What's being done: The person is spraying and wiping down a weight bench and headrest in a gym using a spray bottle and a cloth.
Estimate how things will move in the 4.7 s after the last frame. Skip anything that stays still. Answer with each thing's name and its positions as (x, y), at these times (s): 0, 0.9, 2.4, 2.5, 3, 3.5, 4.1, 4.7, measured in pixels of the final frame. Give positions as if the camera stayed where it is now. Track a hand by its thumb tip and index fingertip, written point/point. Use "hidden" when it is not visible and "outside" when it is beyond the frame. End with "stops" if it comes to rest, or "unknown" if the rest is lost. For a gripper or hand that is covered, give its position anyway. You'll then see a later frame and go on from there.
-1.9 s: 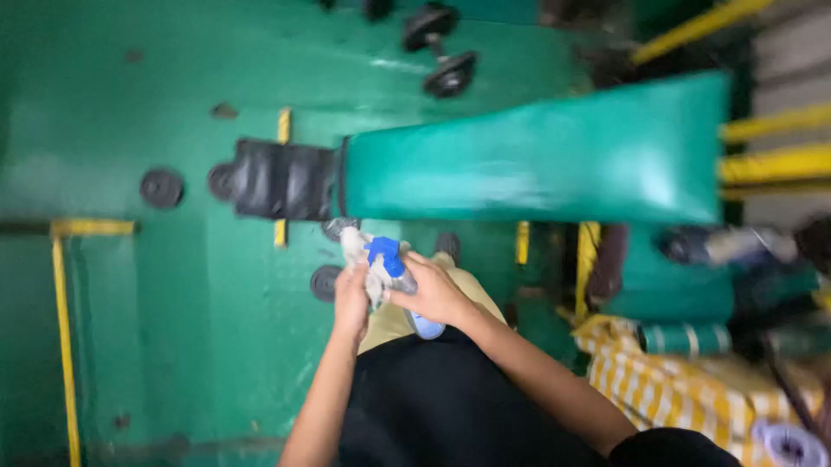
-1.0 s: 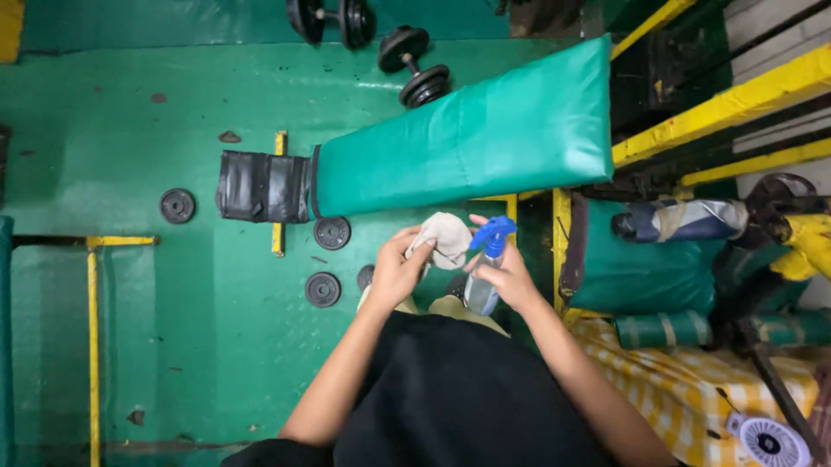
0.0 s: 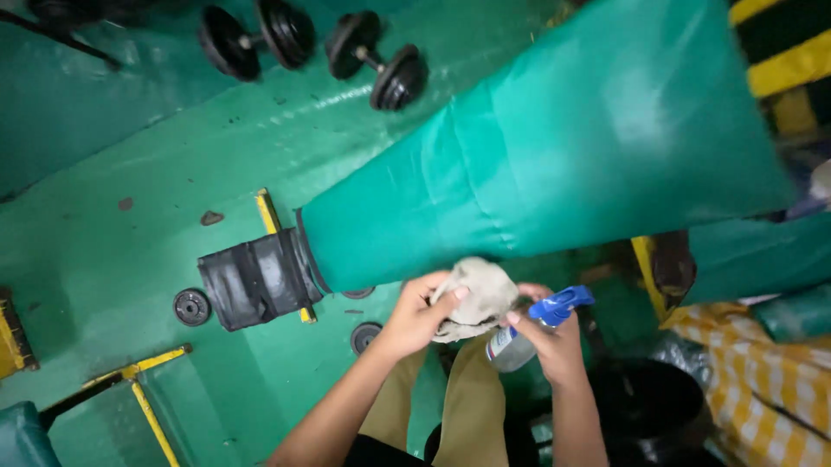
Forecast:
clear spray bottle with blue trigger: (528, 333) (511, 333) (491, 331) (501, 333) (601, 281) (587, 277) (623, 268) (705, 246)
off-white cleaning cloth: (473, 298) (453, 301) (382, 268) (372, 270) (366, 289) (391, 252) (410, 269) (490, 286)
left hand: (464, 295)/(474, 290) (427, 279)/(439, 291) (389, 292)/(404, 275) (386, 290)/(399, 274) (371, 344)/(368, 296) (358, 275)/(379, 252) (396, 318)/(415, 271) (478, 302)/(498, 276)
right hand: (510, 316)/(518, 292) (488, 325)/(487, 304) (524, 297)/(498, 263) (538, 299)/(508, 265) (659, 250)/(642, 209) (660, 239)/(624, 226) (710, 217)/(668, 194) (790, 154)/(703, 160)

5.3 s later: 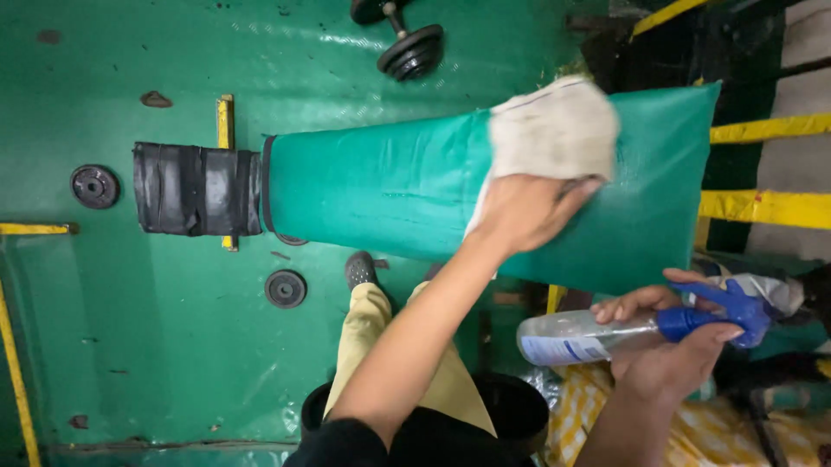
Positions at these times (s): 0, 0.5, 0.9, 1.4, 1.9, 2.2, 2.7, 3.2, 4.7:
clear spray bottle with blue trigger: (630, 332) (490, 327) (450, 302) (386, 329) (389, 317) (380, 315) (398, 318) (407, 314) (371, 361)
off-white cleaning cloth: (551, 140) (425, 253) (391, 273) (338, 265) (328, 270) (325, 275) (331, 266) (345, 276) (379, 271)
left hand: (592, 187)/(594, 157) (419, 253)/(429, 234) (356, 283)/(374, 274) (320, 310)/(338, 252) (310, 319)/(300, 258) (300, 307)/(303, 276) (325, 312)/(291, 248) (304, 293)/(303, 279) (367, 297)/(388, 279)
right hand: (745, 338)/(665, 283) (476, 296)/(502, 255) (425, 278)/(439, 260) (370, 302)/(376, 269) (372, 293)/(375, 281) (353, 295)/(369, 270) (374, 297)/(392, 277) (375, 303)/(382, 272) (344, 339)/(355, 311)

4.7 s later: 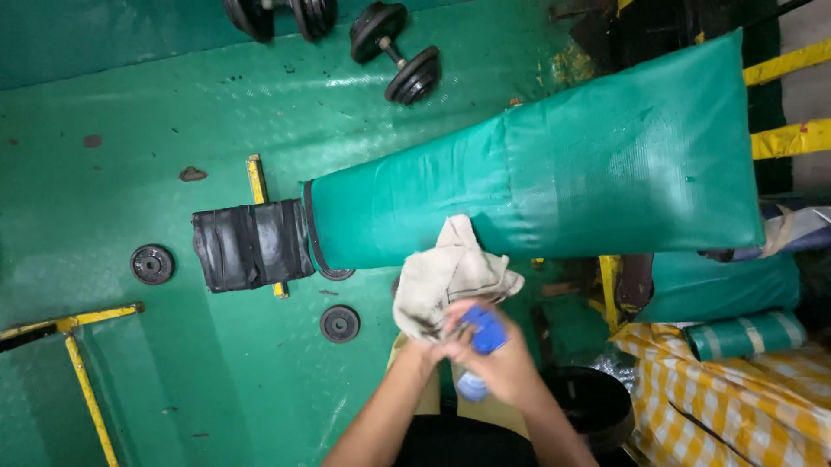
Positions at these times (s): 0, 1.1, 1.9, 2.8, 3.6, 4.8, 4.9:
clear spray bottle with blue trigger: (478, 355) (671, 256) (758, 262) (736, 288) (655, 345) (755, 341) (758, 340)
off-white cleaning cloth: (449, 279) (417, 272) (720, 90) (618, 210) (586, 225) (663, 206) (697, 190)
left hand: (445, 305)/(459, 285) (432, 268)/(426, 238) (761, 98)/(741, 32) (641, 259)/(640, 201) (640, 281)/(637, 235) (657, 173)/(646, 126) (684, 161)/(670, 103)
right hand: (449, 341)/(451, 314) (748, 201)/(708, 194) outside/(762, 183) outside/(746, 226) (738, 341)/(666, 289) outside/(749, 267) outside/(743, 269)

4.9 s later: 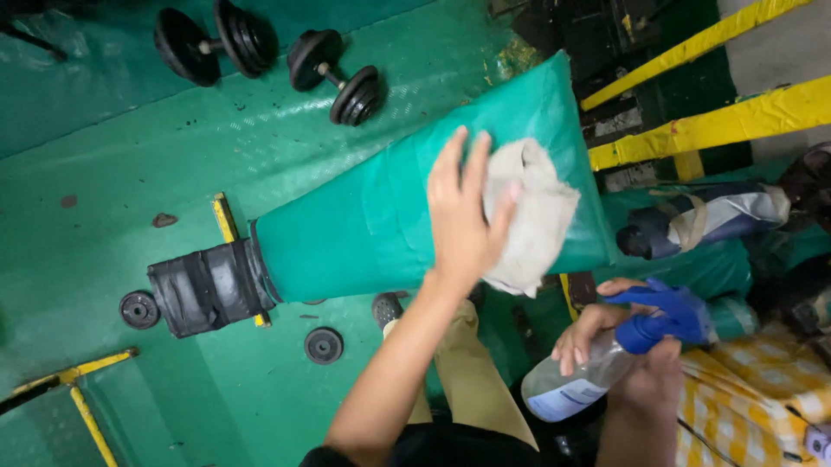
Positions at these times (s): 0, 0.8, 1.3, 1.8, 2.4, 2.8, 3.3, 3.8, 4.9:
clear spray bottle with blue trigger: (606, 359) (607, 368) (609, 373) (610, 366) (578, 349) (530, 338) (506, 347) (514, 340) (480, 350)
off-white cleaning cloth: (527, 218) (556, 208) (556, 129) (542, 225) (488, 250) (456, 195) (341, 205) (447, 208) (442, 269)
left hand: (516, 189)/(483, 139) (585, 226)/(546, 150) (591, 108)/(553, 38) (549, 222)/(521, 165) (497, 261)/(466, 216) (464, 183)/(434, 136) (340, 191)/(320, 171) (467, 204)/(435, 151) (459, 288)/(431, 249)
right hand: (675, 342)/(599, 285) (678, 357)/(604, 296) (677, 361)/(603, 301) (674, 345)/(601, 292) (627, 321)/(559, 278) (573, 307)/(516, 272) (544, 311)/(496, 277) (553, 309)/(503, 275) (505, 322)/(470, 286)

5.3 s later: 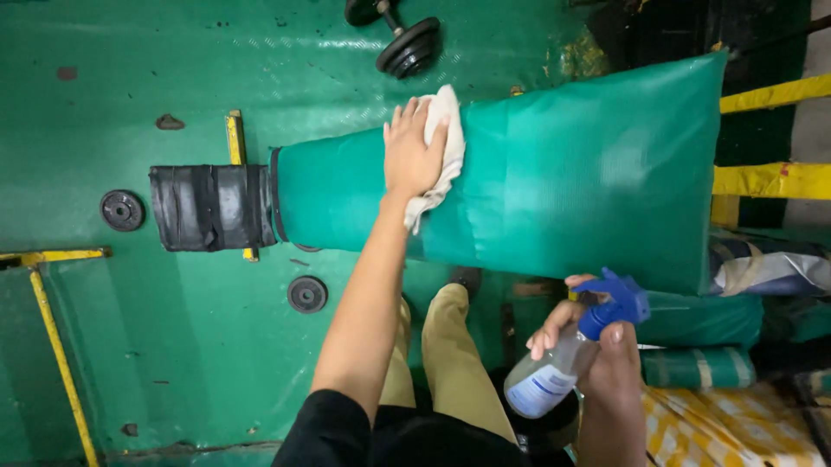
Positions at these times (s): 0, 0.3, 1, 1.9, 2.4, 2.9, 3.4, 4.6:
clear spray bottle with blue trigger: (571, 350) (568, 338) (664, 362) (496, 301) (436, 276) (468, 279) (507, 228) (385, 299)
off-white cleaning cloth: (435, 153) (527, 243) (674, 222) (678, 242) (659, 227) (613, 238) (599, 229) (487, 239)
left hand: (447, 125)/(429, 91) (538, 257)/(517, 201) (667, 233)/(681, 173) (525, 320)/(503, 222) (466, 271)/(439, 184) (505, 279)/(521, 223) (565, 197)/(573, 194) (411, 266)/(438, 238)
right hand: (621, 327)/(572, 279) (619, 315)/(569, 265) (763, 356)/(702, 279) (595, 220)/(649, 169) (613, 223)/(657, 177) (556, 227)/(621, 205) (535, 228)/(588, 191) (453, 248)/(447, 200)

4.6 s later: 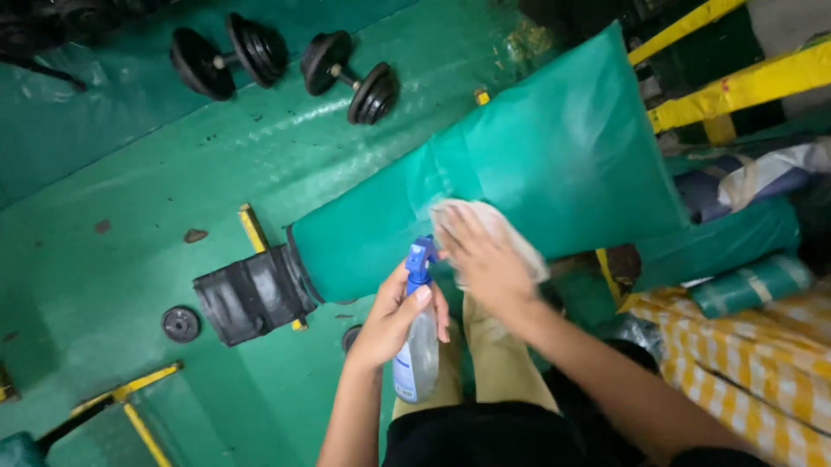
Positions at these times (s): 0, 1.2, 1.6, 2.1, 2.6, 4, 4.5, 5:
clear spray bottle with blue trigger: (417, 324) (516, 246) (565, 213) (504, 279) (453, 371) (473, 342) (493, 314) (523, 297)
off-white cleaning cloth: (488, 240) (618, 179) (630, 231) (572, 118) (564, 110) (532, 133) (565, 61) (580, 204)
left hand: (427, 289)/(443, 257) (527, 207)/(538, 180) (597, 164)/(601, 168) (520, 241)/(529, 208) (470, 337)/(486, 297) (484, 304)/(493, 266) (498, 278)/(500, 240) (525, 259)/(520, 221)
right hand: (462, 259)/(441, 220) (574, 201)/(571, 136) (602, 271)/(596, 222) (528, 135)/(539, 69) (529, 103)/(562, 32) (509, 144)/(520, 91) (579, 60)/(578, 14) (546, 233)/(535, 185)

